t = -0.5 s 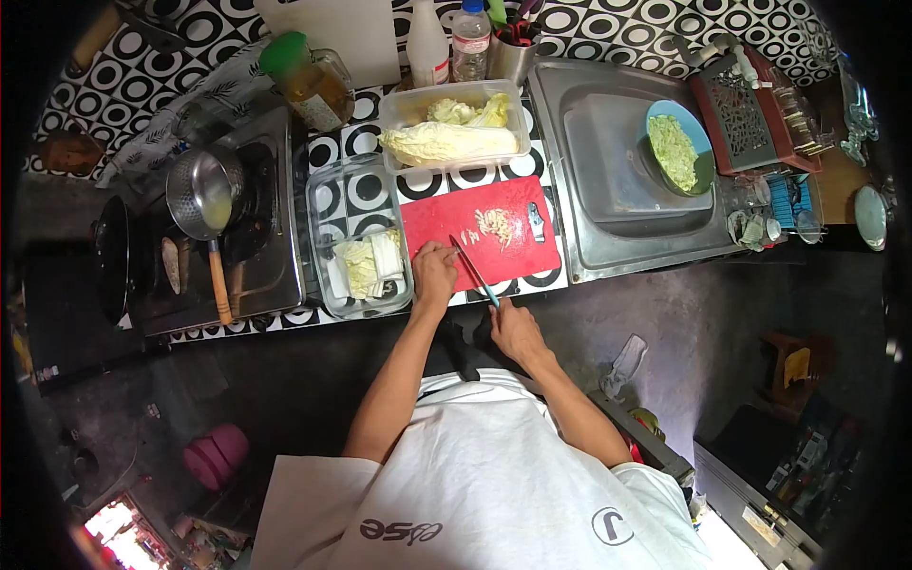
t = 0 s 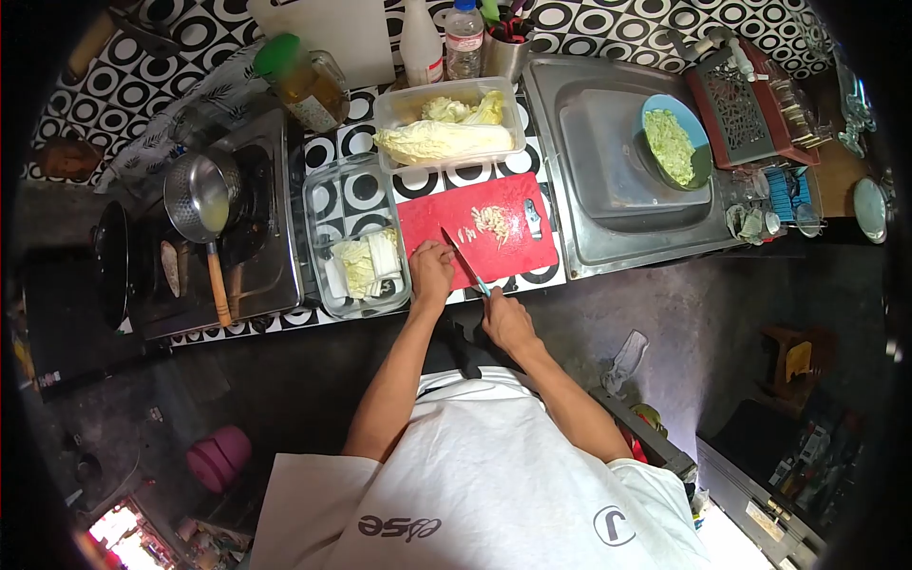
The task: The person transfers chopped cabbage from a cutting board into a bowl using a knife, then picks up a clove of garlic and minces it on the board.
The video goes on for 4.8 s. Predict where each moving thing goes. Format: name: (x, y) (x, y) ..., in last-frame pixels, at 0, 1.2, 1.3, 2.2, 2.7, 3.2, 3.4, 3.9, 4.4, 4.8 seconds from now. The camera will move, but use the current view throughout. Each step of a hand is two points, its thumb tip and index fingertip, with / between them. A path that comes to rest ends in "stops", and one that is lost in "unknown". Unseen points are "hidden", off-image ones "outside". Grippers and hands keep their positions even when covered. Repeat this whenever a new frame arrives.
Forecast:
kitchen knife with light blue handle: (470, 268) (476, 266) (479, 270) (471, 265) (468, 257) (466, 259) (471, 266) (469, 266) (478, 254) (502, 243)
garlic clove pieces: (456, 242) (459, 240) (459, 240) (460, 239) (461, 237) (462, 237) (463, 236) (464, 235) (476, 227) hidden
right hand: (486, 302)/(496, 303) (490, 299)/(501, 300) (494, 304)/(504, 304) (485, 299)/(496, 297) (480, 295)/(491, 292) (478, 294)/(489, 295) (484, 299)/(494, 301) (480, 300)/(490, 304) (487, 287)/(497, 291) (509, 272)/(515, 279)

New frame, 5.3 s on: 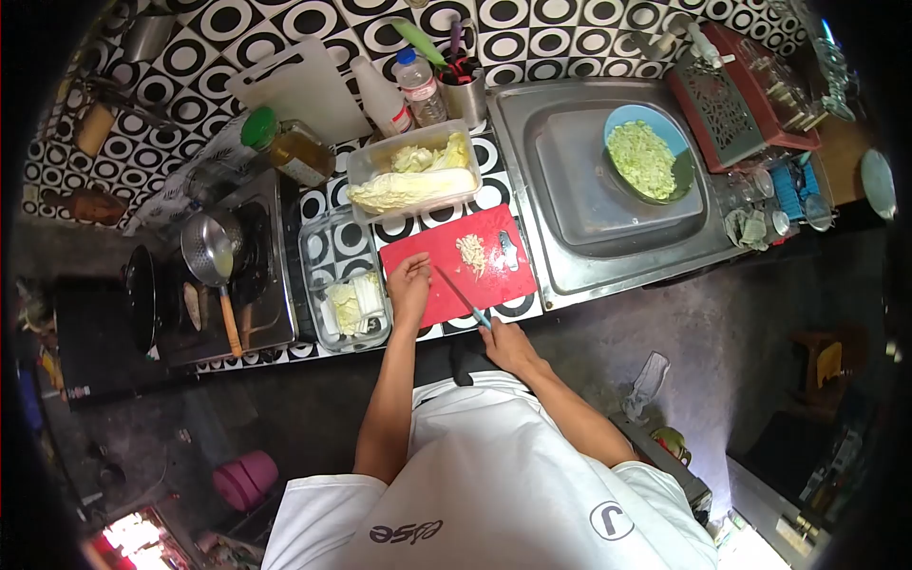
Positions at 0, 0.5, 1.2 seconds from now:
kitchen knife with light blue handle: (466, 302) (464, 302) (480, 287)
left hand: (426, 267)/(427, 255) (394, 332)/(391, 327) (383, 330)/(381, 322)

